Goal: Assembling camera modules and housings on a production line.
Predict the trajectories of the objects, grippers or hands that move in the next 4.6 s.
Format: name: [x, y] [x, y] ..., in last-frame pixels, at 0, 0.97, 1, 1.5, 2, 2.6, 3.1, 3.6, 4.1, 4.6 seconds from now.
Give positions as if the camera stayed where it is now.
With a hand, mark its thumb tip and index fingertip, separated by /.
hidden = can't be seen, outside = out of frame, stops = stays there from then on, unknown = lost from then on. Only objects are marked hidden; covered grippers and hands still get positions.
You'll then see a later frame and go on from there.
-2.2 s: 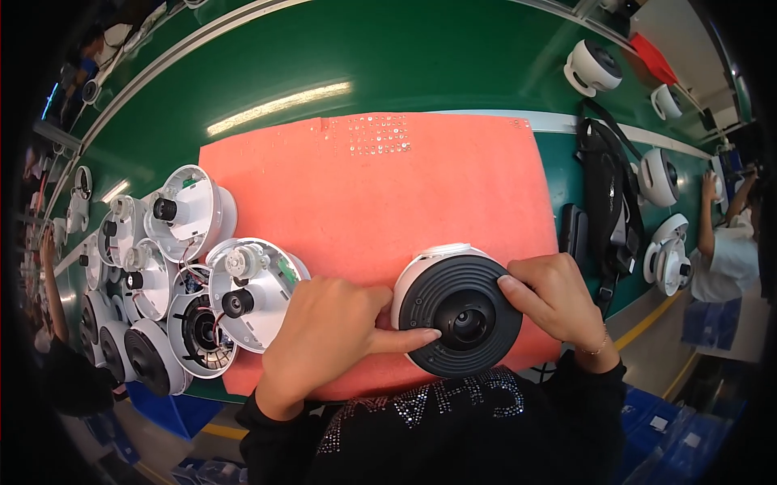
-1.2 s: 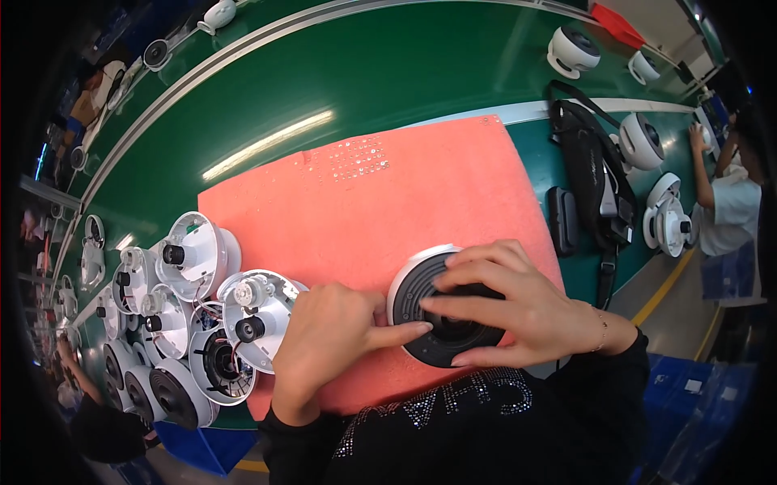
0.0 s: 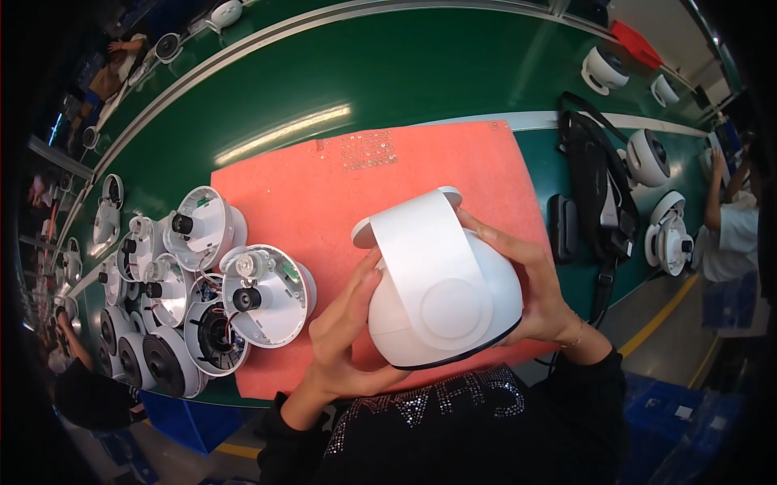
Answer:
white dome camera with black face: [439, 286] [453, 202] [452, 201] [414, 108] [355, 128] [380, 119] [457, 149] [453, 164] [472, 234] [466, 245]
left hand: [412, 352]/[382, 267] [450, 255]/[401, 171] [451, 253]/[399, 170] [341, 114]/[387, 93] [315, 121]/[344, 95] [321, 131]/[355, 109] [451, 203]/[406, 141] [488, 209]/[386, 138] [427, 313]/[410, 264] [432, 333]/[428, 299]
right hand: [476, 349]/[480, 238] [456, 226]/[467, 149] [455, 221]/[465, 149] [430, 143]/[458, 64] [376, 190]/[396, 79] [390, 159]/[426, 72] [487, 150]/[485, 133] [473, 205]/[447, 117] [477, 285]/[469, 233] [509, 321]/[514, 254]

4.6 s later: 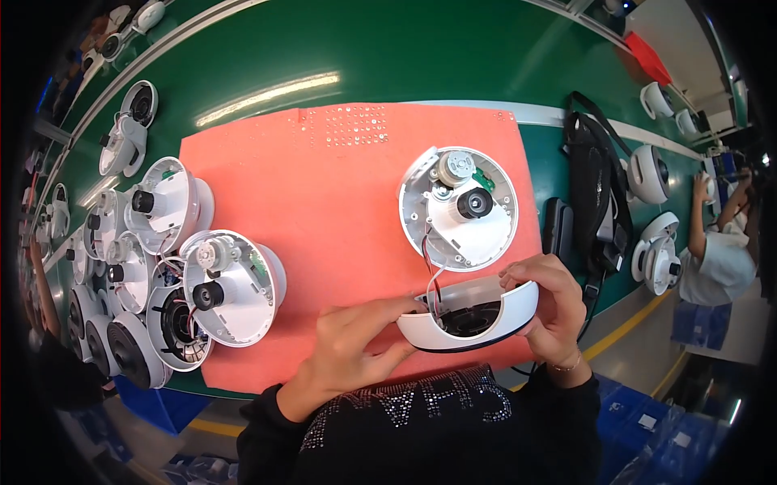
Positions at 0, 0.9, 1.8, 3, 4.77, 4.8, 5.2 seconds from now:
white dome camera with black face: [463, 249] [465, 243] [493, 230] [471, 206] [377, 24] [384, 26] [455, 38]
white dome camera with black face: [124, 139] [124, 139] [124, 139] [124, 139] [124, 139] [124, 139] [273, 51]
left hand: [414, 340]/[414, 305] [410, 338]/[429, 279] [407, 215]/[421, 228] [440, 230]/[391, 250] [297, 47]/[350, 16] [297, 48]/[349, 19] [313, 47]/[277, 87]
right hand: [502, 339]/[514, 265] [489, 345]/[502, 289] [539, 221]/[504, 190] [484, 147]/[500, 161] [383, 96]/outside [379, 96]/outside [485, 45]/[467, 57]

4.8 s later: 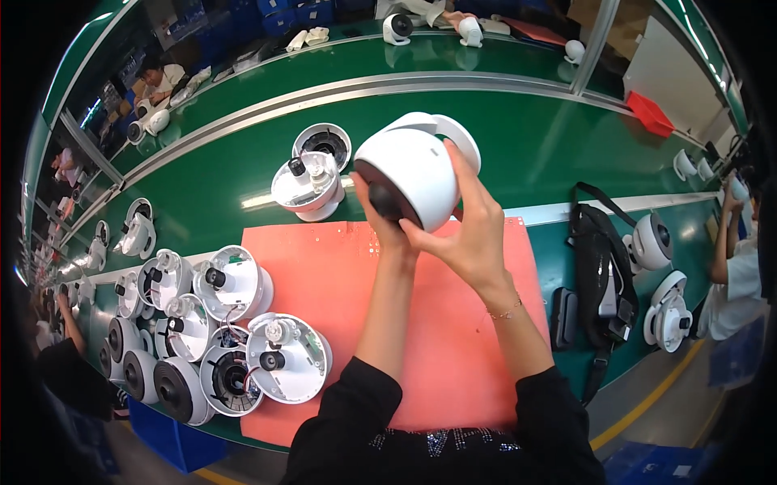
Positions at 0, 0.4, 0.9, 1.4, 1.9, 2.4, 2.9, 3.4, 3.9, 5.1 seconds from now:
white dome camera with black face: [410, 176] [474, 161] [637, 180] stops
white dome camera with black face: [308, 179] [326, 168] [363, 157] [442, 190] [482, 340] [484, 337] [470, 352] [471, 356] [462, 346] [465, 340]
left hand: [348, 176]/[385, 148] [358, 168]/[328, 195] [327, 166]/[323, 171] [372, 159]/[385, 164] [504, 302]/[495, 306] [457, 329]/[441, 306] [451, 418]/[435, 388] [446, 427]/[446, 393] [454, 407]/[443, 383] [412, 342]/[429, 348]
right hand: [410, 222]/[450, 142] [494, 159]/[482, 168] [498, 178]/[551, 146] [534, 279]/[528, 272] [537, 311]/[519, 304] [549, 304]/[526, 292] [517, 402]/[530, 346] [487, 437]/[508, 362] [489, 398]/[515, 349] [513, 337]/[488, 310]

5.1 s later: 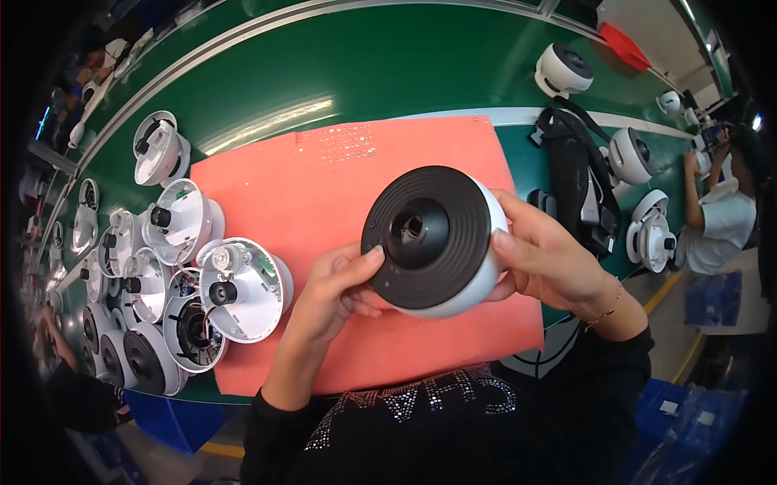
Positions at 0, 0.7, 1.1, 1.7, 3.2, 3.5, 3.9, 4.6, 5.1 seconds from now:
white dome camera with black face: [435, 241] [432, 263] [435, 260] [431, 255] [432, 235] [437, 252] [440, 251] [438, 247] [434, 262]
left hand: [372, 250]/[395, 258] [395, 320]/[380, 276] [383, 313]/[380, 277] [384, 314]/[378, 272] [396, 252]/[386, 244] [409, 284]/[387, 263] [421, 301]/[390, 267] [415, 303]/[376, 234] [409, 337]/[393, 281]
right hand: [493, 229]/[458, 206] [463, 341]/[471, 270] [490, 337]/[464, 271] [474, 316]/[473, 264] [480, 264]/[465, 181] [484, 279]/[480, 202] [482, 291]/[490, 209] [465, 307]/[498, 204] [511, 323]/[472, 259]

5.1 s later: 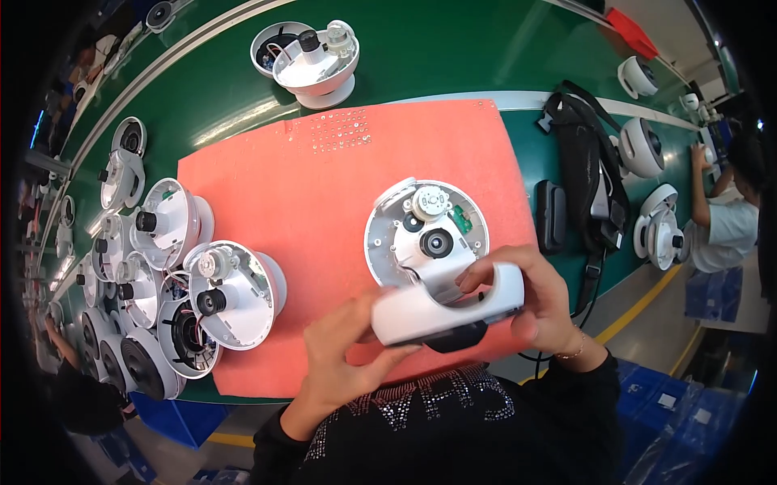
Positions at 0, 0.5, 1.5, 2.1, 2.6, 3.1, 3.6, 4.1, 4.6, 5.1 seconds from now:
white dome camera with black face: [435, 264] [431, 269] [436, 266] [435, 264] [422, 260] [423, 252] [429, 243] [429, 233] stops
left hand: [409, 342]/[391, 285] [390, 340]/[388, 305] [397, 357]/[381, 312] [396, 350]/[372, 305] [387, 326]/[349, 264] [389, 312]/[369, 283] [388, 262]/[352, 282] [391, 246]/[349, 269] [391, 252]/[347, 273] [382, 251]/[353, 259]
right hand: [519, 337]/[477, 261] [490, 347]/[481, 296] [461, 372]/[468, 312] [450, 360]/[470, 292] [479, 317]/[462, 223] [485, 296]/[476, 227] [480, 239]/[464, 213] [462, 202]/[484, 205] [455, 272]/[442, 209] [440, 214]/[448, 155]

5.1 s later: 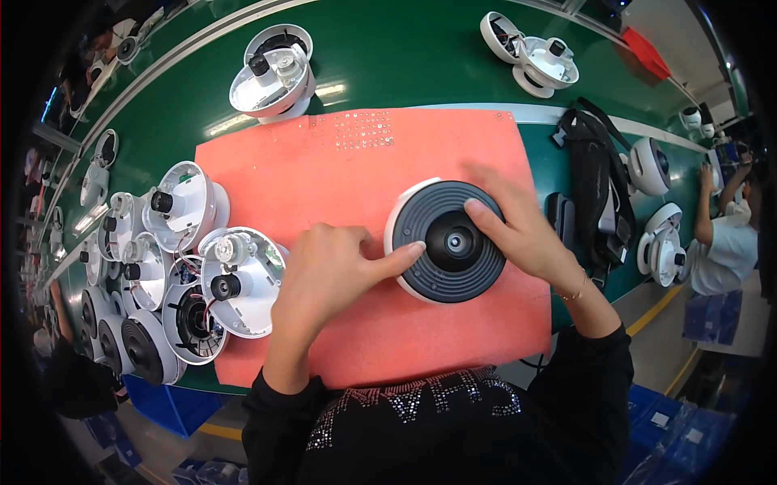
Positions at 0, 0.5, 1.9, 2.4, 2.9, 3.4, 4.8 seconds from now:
white dome camera with black face: [444, 240] [456, 230] [571, 141] stops
open white camera housing with wired cover: [538, 61] [538, 61] [578, 73] [581, 54] [519, 105] [485, 218] [465, 249]
open white camera housing with wired cover: [272, 80] [272, 80] [359, 52] [415, 52] [302, 148] [301, 159] [301, 159]
left hand: [400, 251]/[370, 257] [444, 298]/[394, 187] [349, 82]/[322, 87] [367, 73]/[373, 79] [295, 196]/[287, 182] [370, 254]/[454, 249] [450, 305]/[420, 266]
right hand: [460, 217]/[470, 163] [459, 282]/[479, 180] [595, 89]/[593, 98] [613, 70]/[605, 71] [596, 79]/[567, 68] [566, 131]/[520, 102] [517, 270]/[508, 226]

